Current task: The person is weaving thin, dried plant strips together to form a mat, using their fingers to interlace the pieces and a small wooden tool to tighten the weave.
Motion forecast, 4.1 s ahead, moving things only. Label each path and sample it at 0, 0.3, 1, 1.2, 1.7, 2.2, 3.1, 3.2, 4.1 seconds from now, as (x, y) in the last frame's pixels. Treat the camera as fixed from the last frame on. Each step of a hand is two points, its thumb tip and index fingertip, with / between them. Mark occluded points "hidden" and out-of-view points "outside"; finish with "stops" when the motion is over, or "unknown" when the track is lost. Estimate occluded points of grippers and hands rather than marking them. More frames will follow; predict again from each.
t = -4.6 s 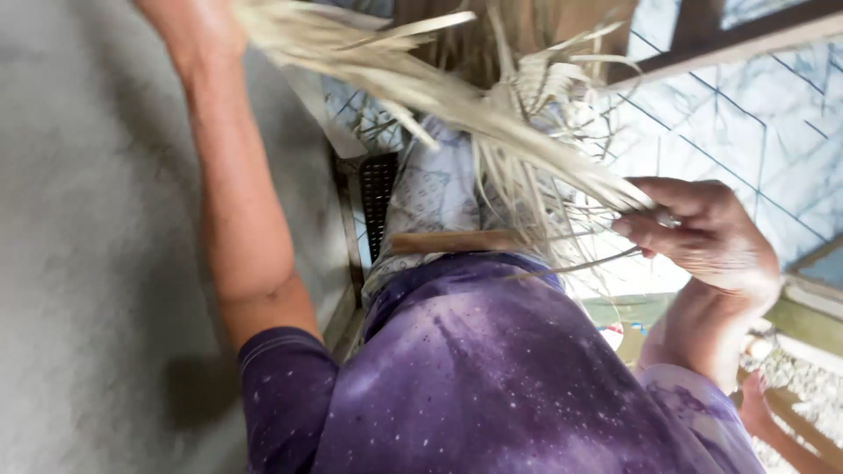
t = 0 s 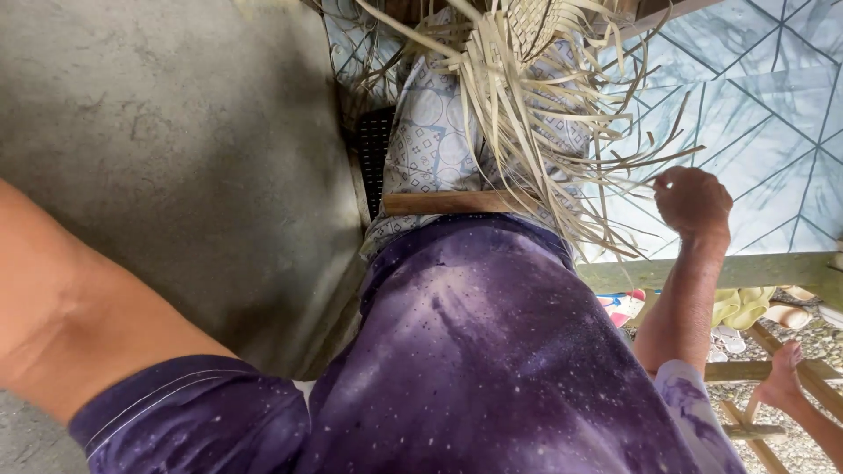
flat wooden stick tool: (454, 203) (454, 203) (454, 203) (457, 206) (353, 212) (549, 108) (415, 140) (476, 184) (438, 47)
single dried plant strip: hidden hidden (575, 83) (475, 68) (509, 96) (525, 134) (515, 145) (534, 159) (652, 120)
right hand: (669, 190)/(654, 191) (637, 191)/(633, 176) (664, 188)/(661, 196) (554, 142)/(550, 128) (536, 141)/(532, 131) (520, 159)/(537, 177) (550, 162)/(544, 169) (537, 150)/(527, 163) (597, 124)/(619, 71)

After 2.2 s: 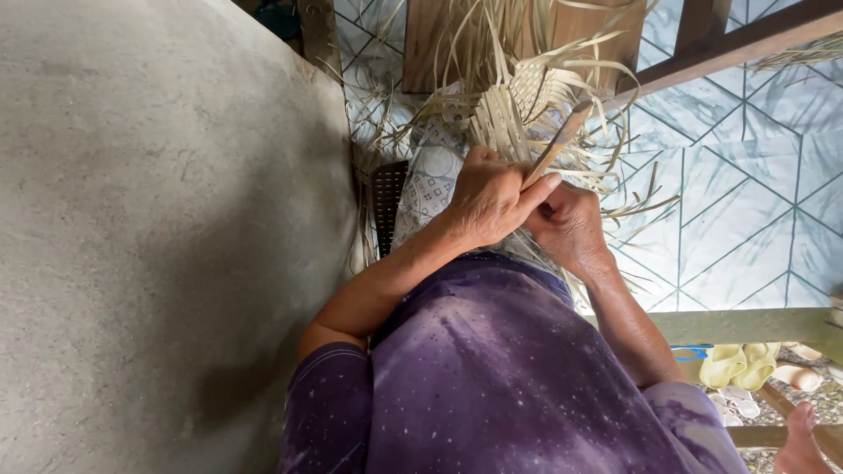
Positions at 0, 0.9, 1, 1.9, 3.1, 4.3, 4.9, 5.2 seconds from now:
flat wooden stick tool: (547, 155) (438, 176) (488, 214) (454, 107) (364, 86) (478, 136) (325, 107) (404, 206)
single dried plant strip: (527, 178) (520, 183) (536, 196) (634, 165) (636, 118) (525, 183) (554, 163) (622, 149)
left hand: (555, 182)/(525, 191) (440, 154)/(460, 134) (527, 208)/(535, 173) (467, 118)/(462, 146) (387, 79)/(404, 88) (498, 133)/(481, 169) (343, 112)/(338, 143) (411, 215)/(385, 222)
right hand: (523, 199)/(538, 215) (550, 200)/(544, 205) (538, 190)/(529, 201) (588, 169)/(603, 127) (650, 164)/(667, 143) (542, 197)/(538, 188) (771, 166)/(776, 147) (729, 125)/(737, 124)

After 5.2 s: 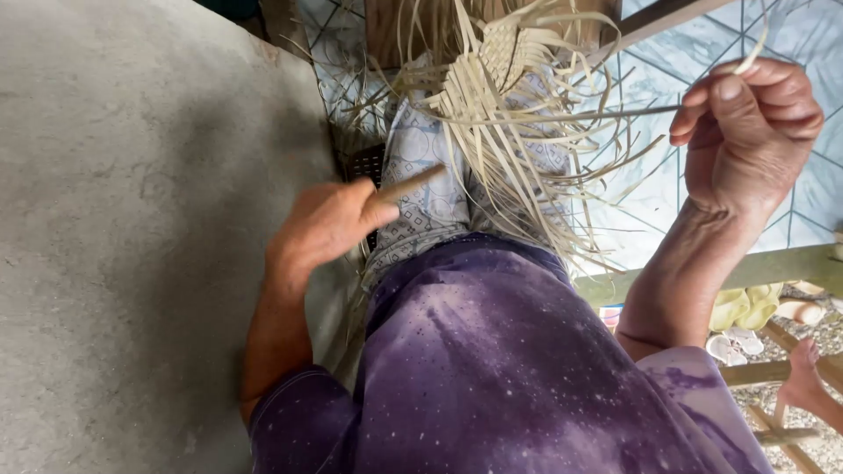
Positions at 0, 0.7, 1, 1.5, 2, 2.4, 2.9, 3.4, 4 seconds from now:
flat wooden stick tool: (382, 198) (461, 225) stops
single dried plant strip: (606, 115) (434, 162) (392, 120) (388, 71) (473, 193) (491, 218) (488, 152) (441, 57) (466, 62)
left hand: (391, 206)/(365, 216) (484, 193)/(500, 186) (374, 70)/(398, 72) outside (453, 127)/(482, 115) (493, 168)/(506, 165) (481, 153)/(480, 149) (415, 68)/(417, 67) (457, 68)/(455, 71)
right hand: (723, 78)/(731, 76) (475, 228)/(471, 228) (501, 233)/(494, 231) (556, 201)/(548, 196) (496, 176)/(487, 180) (509, 206)/(490, 198) (496, 157)/(492, 115) (680, 102)/(706, 67) (484, 113)/(480, 111)

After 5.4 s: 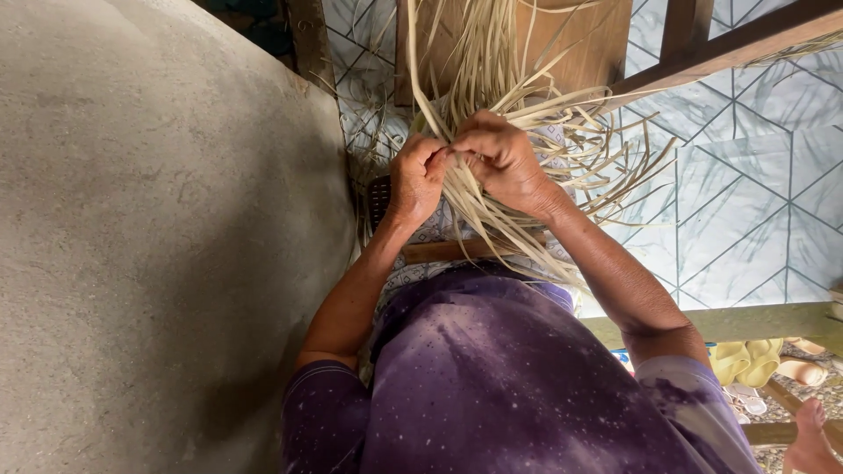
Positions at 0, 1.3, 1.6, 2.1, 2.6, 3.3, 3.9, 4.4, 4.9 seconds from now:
partly woven straw mat: (466, 161) (466, 162) (468, 162) (482, 149) (471, 148) (478, 150) (488, 135) (493, 131) (489, 124)
left hand: (449, 149)/(446, 152) (450, 147)/(456, 148) (450, 148)/(452, 148) (455, 152)/(451, 163) (456, 145)/(452, 151) (451, 137)/(445, 156) (472, 157)/(469, 154) (476, 160)/(466, 150) (485, 157)/(468, 143)
right hand: (448, 154)/(443, 145) (455, 155)/(444, 153) (442, 147)/(443, 144) (468, 41)/(466, 42) (468, 157)/(477, 141) (456, 235)/(451, 239) (474, 205)/(473, 206) (469, 183)/(481, 173) (482, 151)/(474, 141)

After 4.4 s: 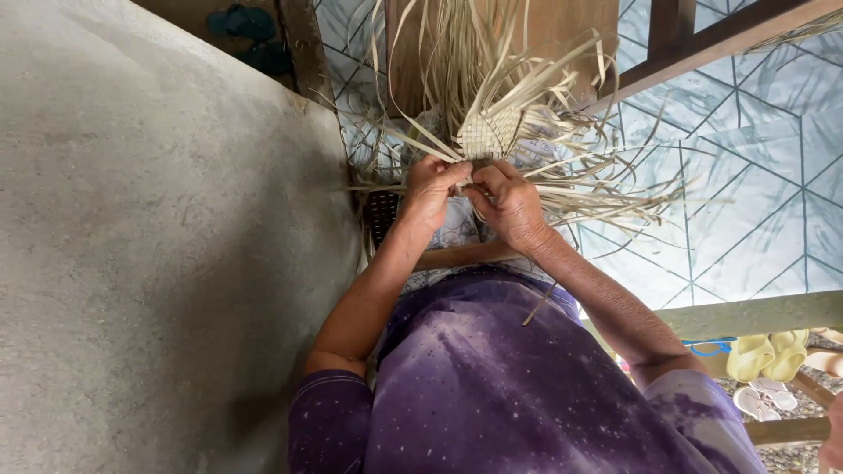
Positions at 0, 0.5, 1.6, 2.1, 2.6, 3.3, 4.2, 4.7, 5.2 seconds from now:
left hand: (470, 166)/(461, 157) (478, 163)/(461, 151) (458, 159)/(457, 153) (467, 160)/(453, 147) (443, 162)/(452, 165) (454, 169)/(436, 172) (453, 169)/(452, 154) (456, 169)/(460, 166) (452, 170)/(461, 164)
right hand: (464, 190)/(474, 179) (473, 158)/(464, 149) (469, 170)/(439, 171) (339, 237)/(342, 252) (445, 192)/(463, 172) (462, 194)/(468, 183) (465, 192)/(458, 170) (462, 182)/(453, 163) (455, 198)/(459, 191)

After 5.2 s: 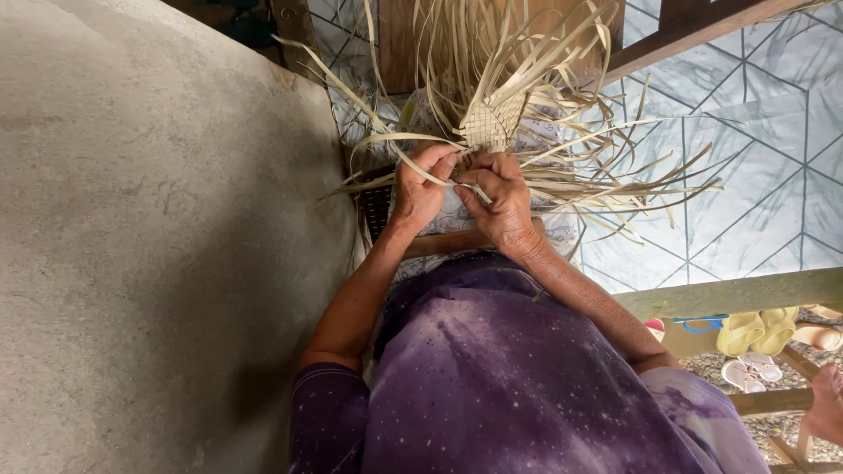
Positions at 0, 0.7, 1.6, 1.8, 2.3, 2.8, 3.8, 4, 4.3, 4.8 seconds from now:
left hand: (452, 154)/(462, 148) (468, 150)/(468, 146) (468, 158)/(467, 141) (467, 155)/(464, 141) (461, 153)/(460, 147) (465, 151)/(460, 149) stops
right hand: (456, 185)/(460, 177) (477, 181)/(480, 174) (475, 175)/(480, 168) (473, 184)/(474, 173) (474, 167)/(457, 147) (453, 144)/(453, 136) (490, 177)/(494, 176) (483, 170)/(487, 168) (479, 186)/(480, 177) (493, 144)/(487, 125)

